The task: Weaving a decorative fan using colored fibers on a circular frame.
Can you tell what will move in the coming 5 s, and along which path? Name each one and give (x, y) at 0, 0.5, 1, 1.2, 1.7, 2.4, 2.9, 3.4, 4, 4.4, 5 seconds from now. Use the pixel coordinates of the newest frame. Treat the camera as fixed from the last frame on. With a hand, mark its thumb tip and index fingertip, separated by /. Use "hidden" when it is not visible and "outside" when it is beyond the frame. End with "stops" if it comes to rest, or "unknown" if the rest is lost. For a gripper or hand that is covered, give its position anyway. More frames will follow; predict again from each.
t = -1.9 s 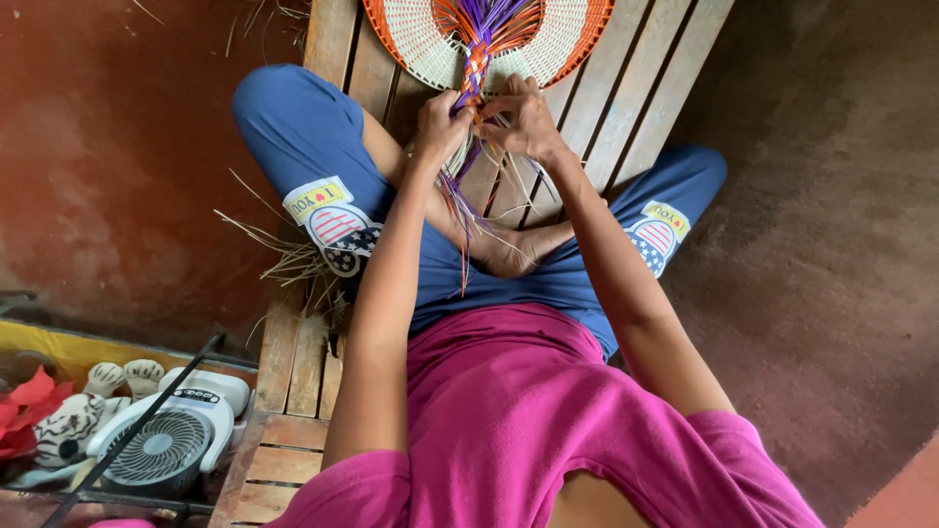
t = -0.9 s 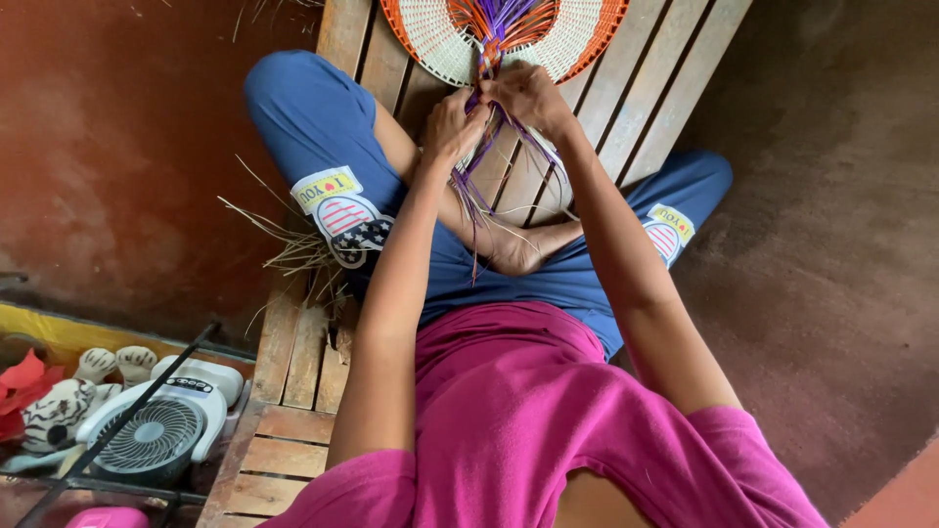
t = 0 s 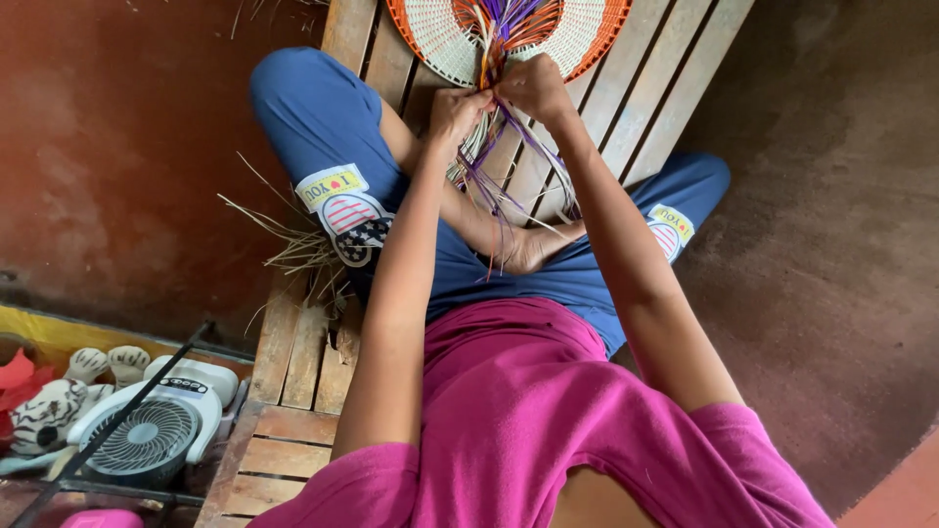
round woven fan with orange, white and purple fibers: (505, 15) (507, 14) outside outside outside (510, 18) (534, 17) (534, 14) (529, 9) (523, 22) (521, 30)
left hand: (489, 95)/(495, 97) (492, 84)/(494, 108) (490, 80)/(494, 105) (496, 89)/(493, 109) (506, 97)/(492, 106) (503, 92)/(488, 110) (511, 91)/(490, 116) (508, 108)/(506, 111) (506, 111)/(502, 122) (506, 114)/(505, 123) (512, 109)/(509, 111)
right hand: (504, 89)/(496, 90) (514, 95)/(517, 109) (512, 94)/(499, 97) (502, 115)/(509, 109) (489, 73)/(500, 79) (516, 93)/(514, 89) (516, 120)/(510, 136) (480, 141)/(475, 148) (513, 93)/(517, 96) (530, 94)/(534, 107) (525, 109)/(526, 122)

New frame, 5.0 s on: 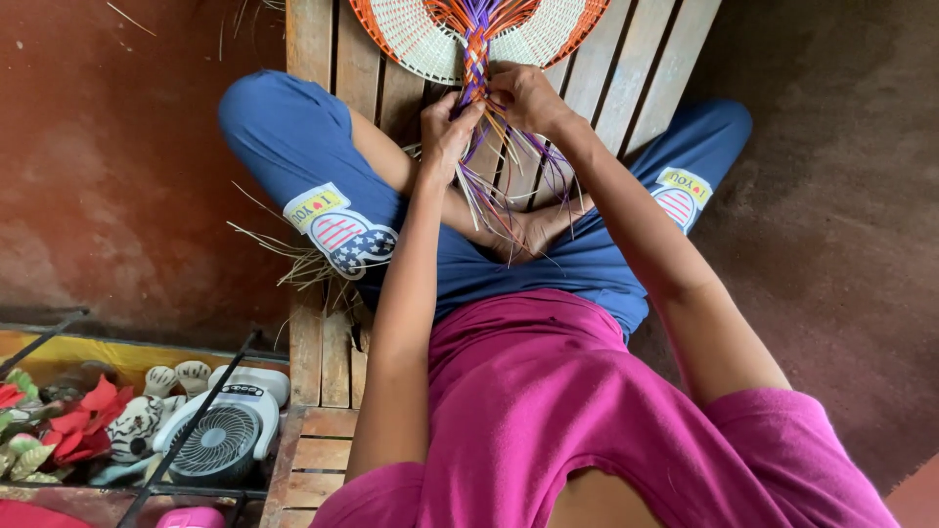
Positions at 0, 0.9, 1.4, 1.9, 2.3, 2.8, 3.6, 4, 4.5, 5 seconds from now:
round woven fan with orange, white and purple fibers: (478, 15) (475, 11) (476, 13) (482, 0) (487, 2) (499, 8) (502, 10) (506, 11) (497, 14) (493, 20)
left hand: (482, 102)/(480, 104) (468, 90)/(470, 119) (466, 97)/(456, 118) (466, 96)/(472, 104) (475, 92)/(463, 122) (482, 98)/(464, 111) (475, 106)/(460, 122) (474, 90)/(477, 107) (467, 83)/(442, 103) (486, 142)/(488, 143)
right hand: (499, 97)/(501, 112) (485, 109)/(497, 115) (487, 114)/(497, 117) (483, 95)/(485, 112) (490, 116)/(491, 111) (494, 89)/(499, 109) (497, 102)/(505, 100) (499, 90)/(502, 108) (483, 83)/(507, 113) (475, 96)/(498, 122)

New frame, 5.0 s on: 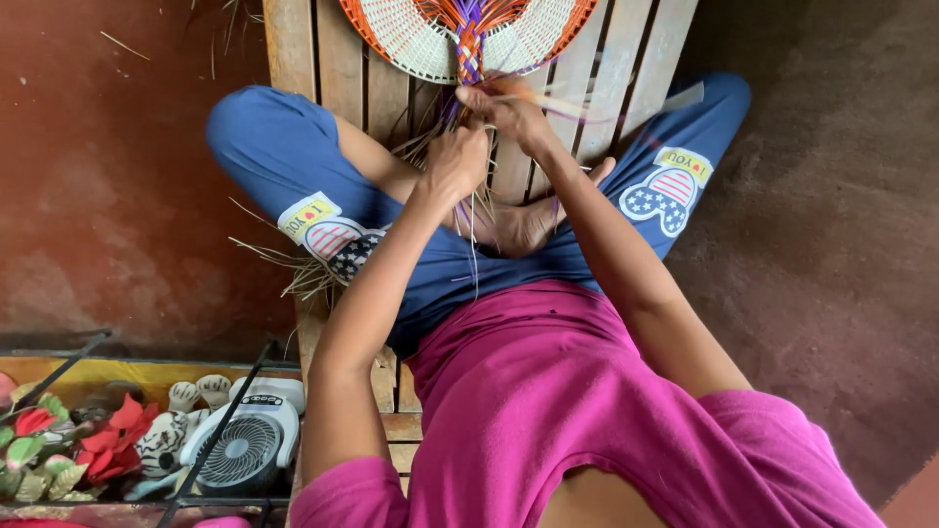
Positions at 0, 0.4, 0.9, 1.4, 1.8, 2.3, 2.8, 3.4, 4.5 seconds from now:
left hand: (473, 138)/(476, 139) (455, 137)/(433, 111) (459, 66)/(456, 81) (470, 74)/(465, 90) (494, 77)/(443, 107) (459, 109)/(452, 115) (468, 91)/(454, 100) (469, 88)/(463, 94) (448, 93)/(436, 103)
right hand: (456, 93)/(483, 117) (468, 109)/(474, 98) (469, 107)/(471, 97) (473, 110)/(472, 97) (484, 109)/(461, 93) (479, 111)/(476, 121) (491, 120)/(488, 116) (487, 100)/(497, 100) (481, 108)/(488, 76)

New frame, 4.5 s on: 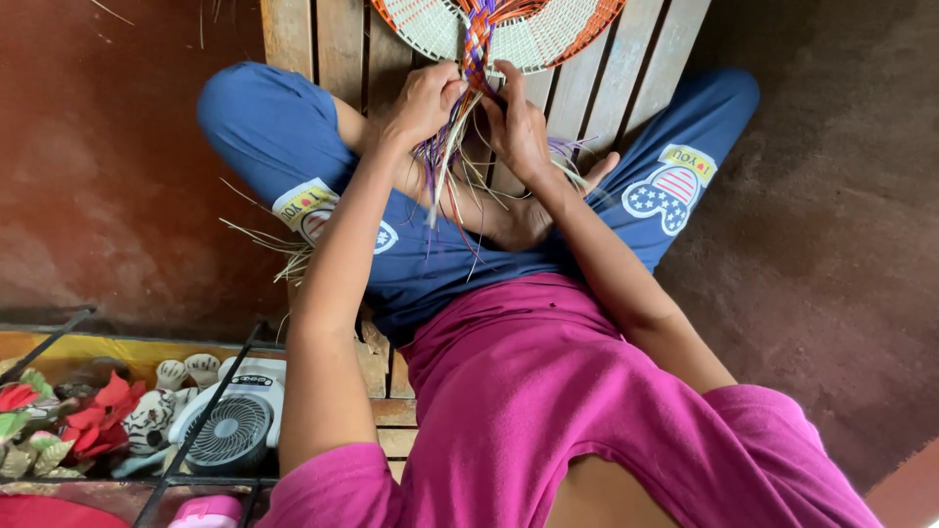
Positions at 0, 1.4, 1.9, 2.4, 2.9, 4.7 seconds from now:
round woven fan with orange, white and purple fibers: (490, 10) (515, 24) (524, 21) (522, 10) outside outside
left hand: (454, 81)/(440, 92) (466, 74)/(443, 92) (466, 86)/(457, 78) (465, 82)/(461, 99) (472, 80)/(467, 85) outside
right hand: (488, 100)/(497, 68) (483, 130)/(470, 93) (482, 135)/(474, 116) (485, 149)/(482, 141) (478, 152)/(476, 142) (844, 182)/(814, 151)

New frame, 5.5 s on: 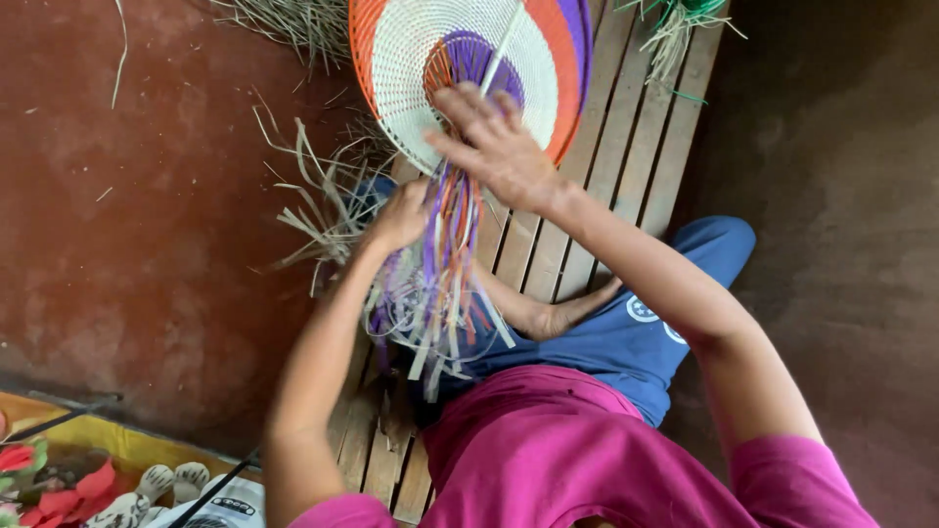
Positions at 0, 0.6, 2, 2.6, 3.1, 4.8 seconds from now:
round woven fan with orange, white and purple fibers: (472, 70) (393, 78) (480, 93) (501, 183) (394, 69) (518, 185)
left hand: (445, 190)/(447, 208) (375, 172)/(368, 207) (467, 193)/(458, 219) (462, 260)/(450, 292) (362, 166)/(342, 177) (490, 245)/(490, 276)
right hand: (488, 153)/(425, 131) outside/(478, 18) (513, 103)/(518, 98) (705, 90)/(702, 98) (727, 40)/(745, 35) (565, 96)/(557, 101)

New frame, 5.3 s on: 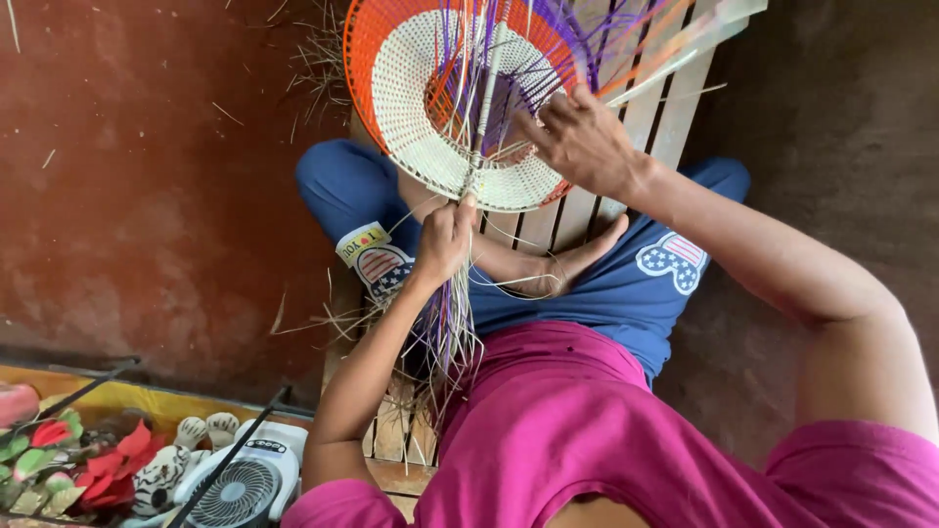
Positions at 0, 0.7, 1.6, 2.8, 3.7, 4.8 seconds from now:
round woven fan with orange, white and purple fibers: (475, 100) (478, 81) (533, 91) (491, 55) (546, 73) (532, 94)
left hand: (470, 199)/(471, 236) (467, 178)/(467, 213) (515, 196)/(508, 221) (483, 164)/(487, 195) (518, 198)/(514, 212) (504, 209)/(492, 243)
right hand: (545, 147)/(518, 112) (567, 135)/(566, 138) (448, 93)/(444, 99) (592, 135)/(570, 120) (539, 78)/(565, 48) unknown

